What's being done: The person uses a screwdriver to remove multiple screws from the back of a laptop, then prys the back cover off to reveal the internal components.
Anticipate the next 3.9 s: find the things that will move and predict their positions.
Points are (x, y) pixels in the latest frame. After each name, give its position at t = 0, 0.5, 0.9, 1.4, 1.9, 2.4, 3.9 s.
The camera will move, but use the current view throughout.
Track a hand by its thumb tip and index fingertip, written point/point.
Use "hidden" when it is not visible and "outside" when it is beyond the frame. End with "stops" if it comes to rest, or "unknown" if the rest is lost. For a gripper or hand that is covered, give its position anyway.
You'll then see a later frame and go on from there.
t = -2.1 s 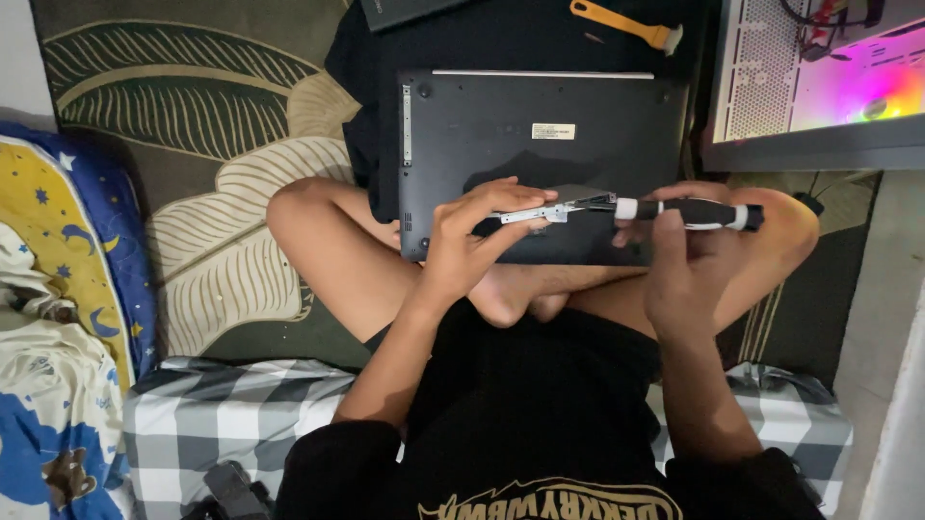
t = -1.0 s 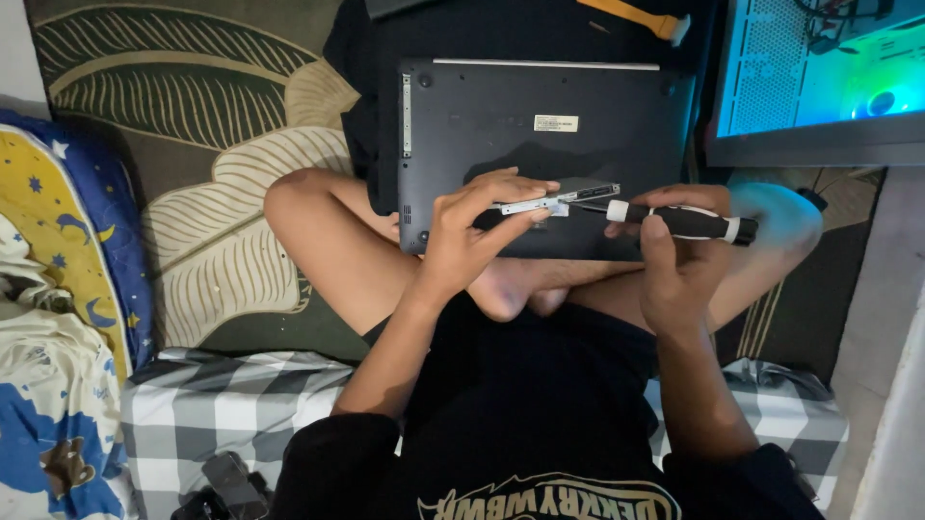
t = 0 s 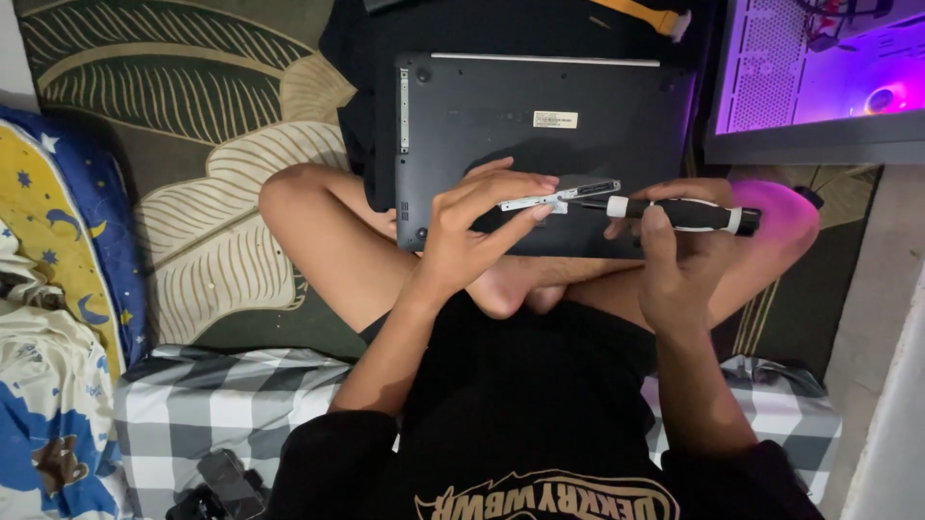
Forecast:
black and white screwdriver: (673, 212) (672, 214) (676, 214) (659, 240) (658, 236) (660, 238) (646, 216)
right hand: (656, 208)/(649, 198) (658, 203)/(651, 193) (659, 206)/(648, 196) (617, 240)/(629, 222) (625, 236)/(641, 217) (627, 235)/(658, 213) (597, 221)/(620, 189)

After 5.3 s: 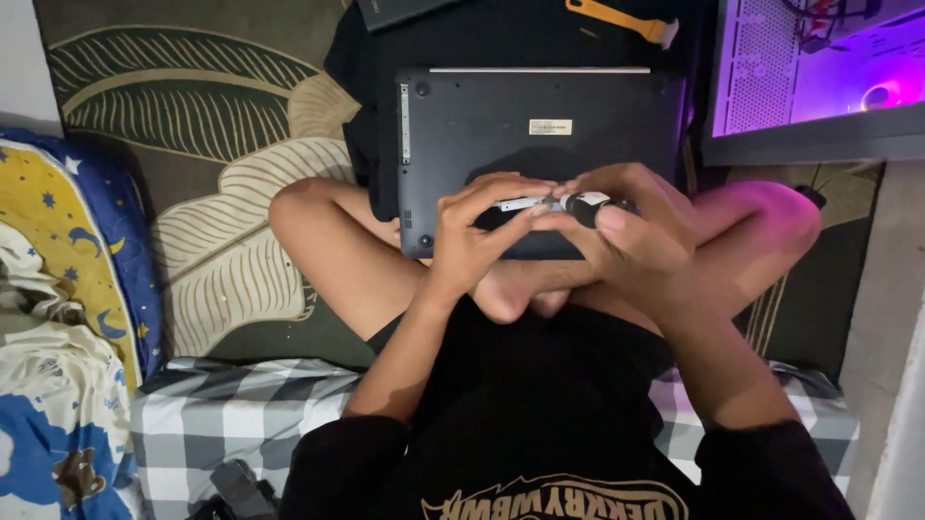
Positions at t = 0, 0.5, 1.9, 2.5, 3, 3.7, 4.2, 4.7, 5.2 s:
black and white screwdriver: (585, 207) (595, 196) (596, 202) (603, 208) (600, 207) (597, 207) (703, 101) (591, 137) (588, 142)
silver laptop optical drive: (546, 202) (555, 202) (558, 201) (557, 202) (555, 201) (559, 200) (550, 163) outside outside
left hand: (545, 207)/(546, 189) (546, 211)/(545, 191) (547, 209)/(548, 191) (547, 207)/(546, 189) (545, 207)/(544, 188) (547, 206)/(546, 187) (524, 177)/(516, 144) outside outside
right hand: (567, 218)/(579, 198) (582, 219)/(602, 214) (589, 218)/(591, 207) (582, 202)/(599, 200) (620, 204)/(606, 200) (587, 215)/(628, 214) (665, 135)/(793, 47) (597, 170)/(627, 113) (580, 167)/(608, 118)

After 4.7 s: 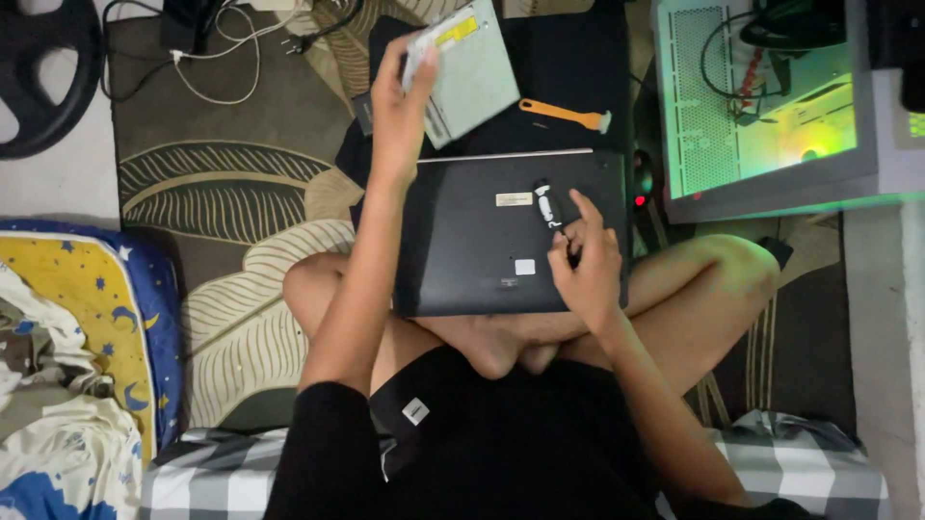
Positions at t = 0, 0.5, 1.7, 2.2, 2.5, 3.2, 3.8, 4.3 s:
black and white screwdriver: (549, 214) (548, 218) (545, 210) (574, 184) (690, 134) (660, 130) (662, 127) (650, 128)
silver laptop optical drive: (465, 72) (486, 74) (473, 73) stops
left hand: (430, 62)/(432, 40) (460, 58)/(448, 24) (468, 219)/(458, 181) (468, 221)/(459, 184) (469, 220)/(460, 180) (470, 213)/(458, 175) stops
right hand: (560, 240)/(574, 194) (545, 239)/(560, 198) (537, 234)/(548, 190) (573, 193)/(608, 124) (657, 142)/(753, 121) (621, 135)/(705, 108) (630, 136)/(701, 113) (622, 140)/(687, 115)

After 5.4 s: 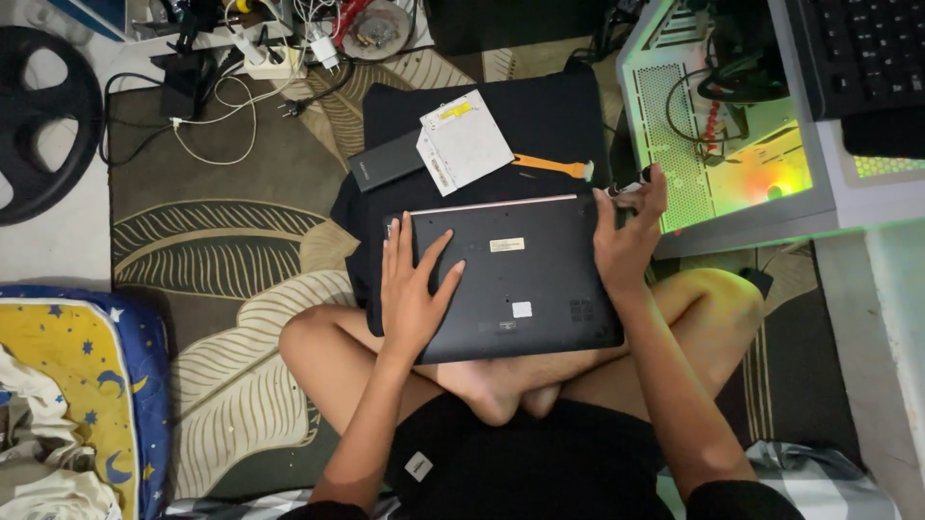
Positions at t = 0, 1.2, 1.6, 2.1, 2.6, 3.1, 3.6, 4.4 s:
black and white screwdriver: (629, 186) (529, 192) (513, 207) (510, 206) (508, 209) (508, 209) (513, 202) (431, 211)
left hand: (462, 264)/(449, 231) (468, 268)/(440, 228) (467, 267)/(440, 228) (466, 265)/(439, 225) (466, 266)/(439, 227) (462, 266)/(445, 230) (454, 273)/(437, 231) (450, 270)/(426, 234)
right hand: (604, 191)/(666, 165) (522, 203)/(550, 162) (497, 217)/(519, 183) (507, 216)/(512, 185) (506, 215)/(508, 188) (505, 214)/(508, 186) (508, 213)/(520, 182) (421, 226)/(420, 192)

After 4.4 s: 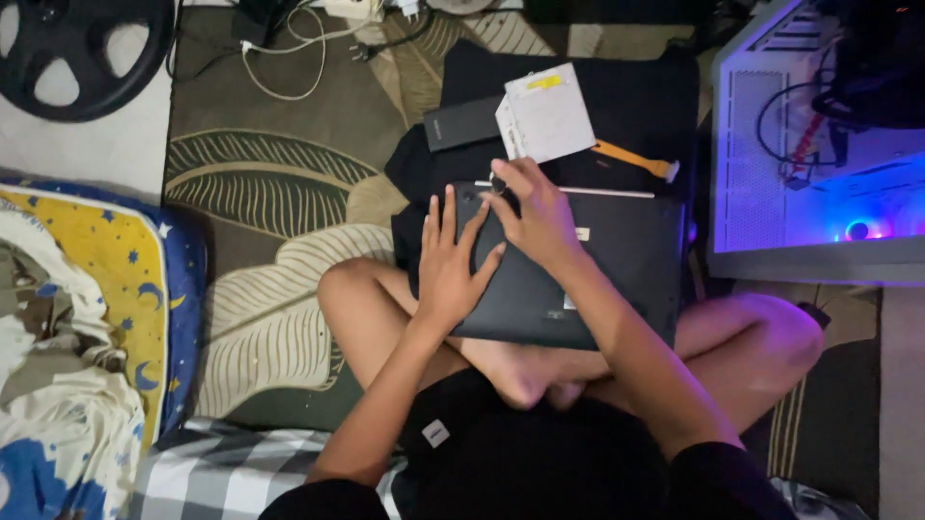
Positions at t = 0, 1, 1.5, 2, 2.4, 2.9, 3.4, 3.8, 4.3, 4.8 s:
black and white screwdriver: (499, 183) (493, 186) (498, 161) (454, 167) (451, 172) (449, 173) (449, 172) (454, 169) (609, 187) (588, 273)
right hand: (483, 197)/(493, 161) (484, 200)/(480, 166) (485, 183)/(517, 133) (444, 185)/(450, 137) (450, 189)/(442, 151) (451, 190)/(441, 152) (455, 188)/(442, 154) (453, 186)/(445, 145) (585, 208)/(657, 166) (570, 282)/(622, 254)

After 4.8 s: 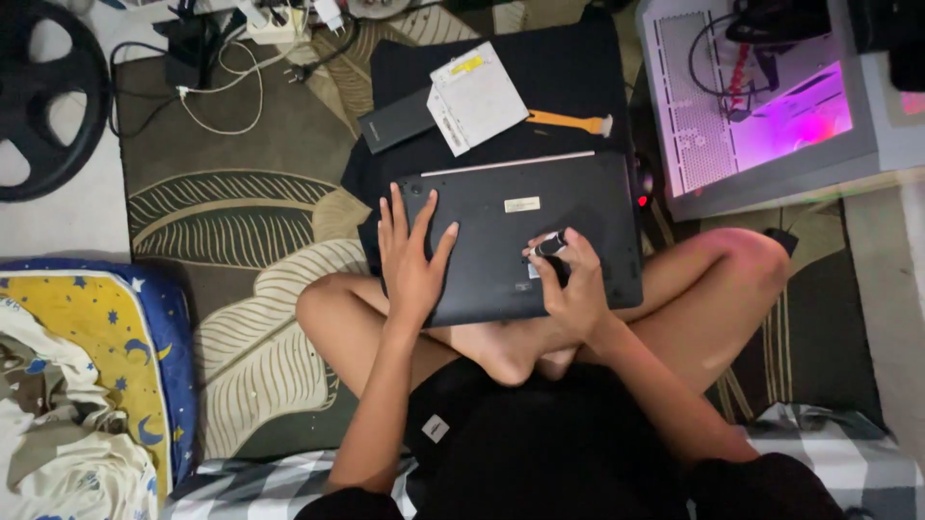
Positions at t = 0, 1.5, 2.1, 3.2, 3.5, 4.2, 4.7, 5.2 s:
black and white screwdriver: (548, 246) (530, 258) (528, 257) (671, 231) (661, 230) (668, 227) (701, 273) (671, 281)
right hand: (534, 259)/(574, 220) (520, 264)/(530, 248) (522, 266)/(530, 258) (640, 236)/(699, 220) (622, 238)/(687, 204) (633, 240)/(693, 213) (672, 286)/(673, 273) (646, 298)/(697, 273)

